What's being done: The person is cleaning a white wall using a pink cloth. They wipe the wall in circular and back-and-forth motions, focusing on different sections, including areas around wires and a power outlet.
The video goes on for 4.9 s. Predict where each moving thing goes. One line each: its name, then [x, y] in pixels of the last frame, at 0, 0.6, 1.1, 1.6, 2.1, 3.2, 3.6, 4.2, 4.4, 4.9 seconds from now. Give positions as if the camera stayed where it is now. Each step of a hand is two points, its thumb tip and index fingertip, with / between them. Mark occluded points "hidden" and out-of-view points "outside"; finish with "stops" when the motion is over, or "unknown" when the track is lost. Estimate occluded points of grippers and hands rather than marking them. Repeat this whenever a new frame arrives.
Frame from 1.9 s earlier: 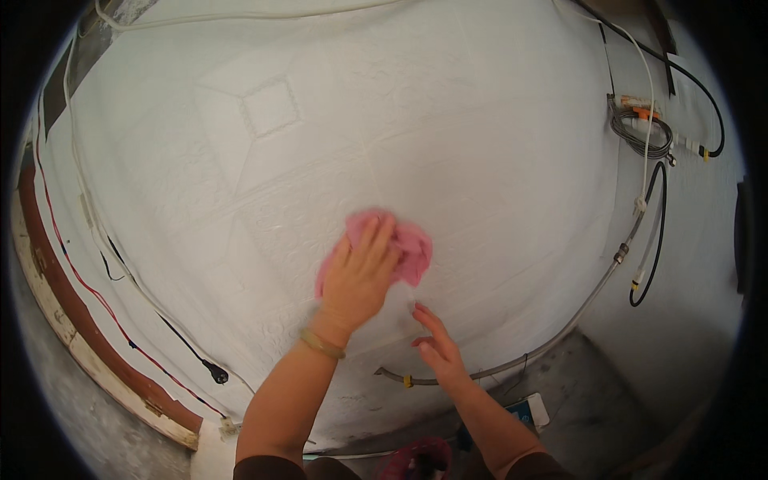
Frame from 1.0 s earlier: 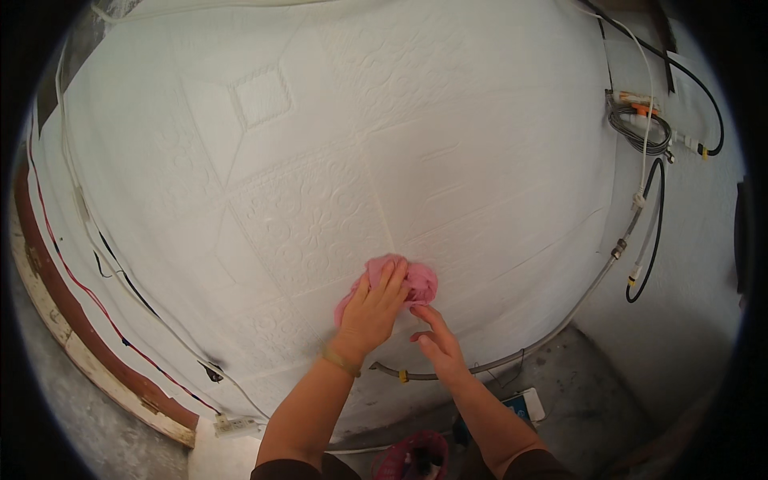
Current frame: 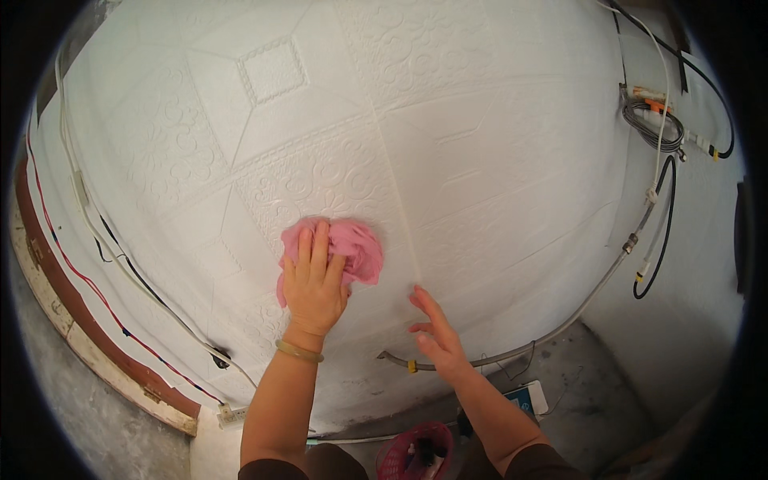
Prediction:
pink cloth: [337, 252] [357, 311] [279, 248] [321, 296] [357, 320] [409, 299] [416, 283] [452, 268] [453, 284] [464, 295]
left hand: [340, 273]/[337, 254] [355, 328]/[357, 316] [286, 263]/[278, 247] [328, 311]/[322, 296] [351, 336]/[356, 326] [404, 316]/[410, 301] [400, 300]/[415, 284] [444, 279]/[452, 265] [445, 298]/[457, 282] [444, 299]/[456, 277]

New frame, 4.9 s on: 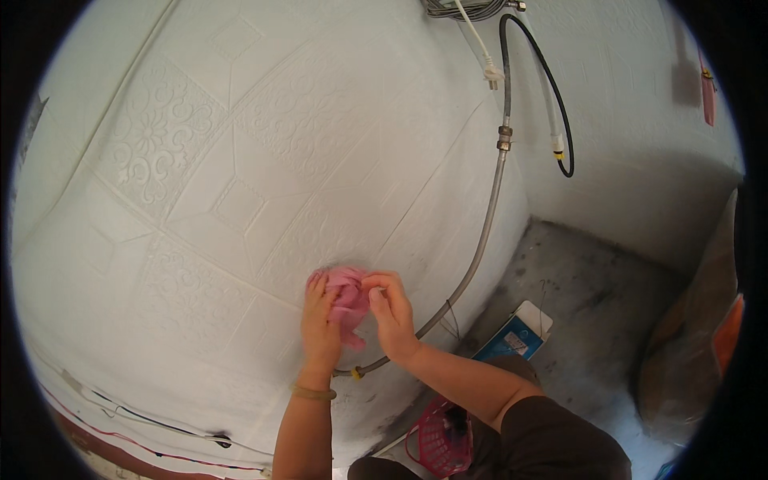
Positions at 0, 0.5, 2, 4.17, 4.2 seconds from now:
pink cloth: [346, 299] [327, 294] [356, 259] [501, 320] [504, 319]
left hand: [337, 309]/[336, 285] [300, 295]/[324, 274] [292, 296]/[278, 267] [438, 351]/[426, 324] [442, 349]/[430, 321]
right hand: [374, 290]/[364, 283] [337, 329]/[352, 269] [349, 264]/[366, 233] [516, 302]/[504, 298] [522, 298]/[509, 295]

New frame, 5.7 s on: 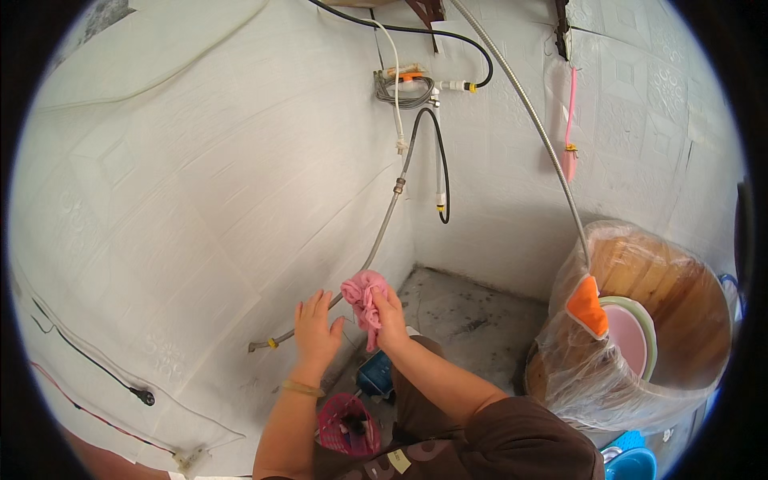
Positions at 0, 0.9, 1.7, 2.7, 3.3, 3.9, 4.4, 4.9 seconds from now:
pink cloth: [365, 300] [329, 261] [264, 185] [256, 195] [333, 189] [298, 249] [315, 273] [318, 277]
left hand: [340, 321]/[328, 293] [279, 267]/[276, 240] [241, 223]/[246, 196] [242, 219]/[244, 195] [245, 219]/[250, 193] [241, 221]/[247, 196] [239, 223]/[243, 198] [245, 218]/[252, 192]
right hand: [375, 285]/[366, 285] [332, 253]/[327, 246] [263, 198]/[269, 170] [250, 211]/[256, 188] [328, 186]/[345, 179] [293, 246]/[314, 240] [317, 263]/[330, 273] [319, 264]/[329, 268]

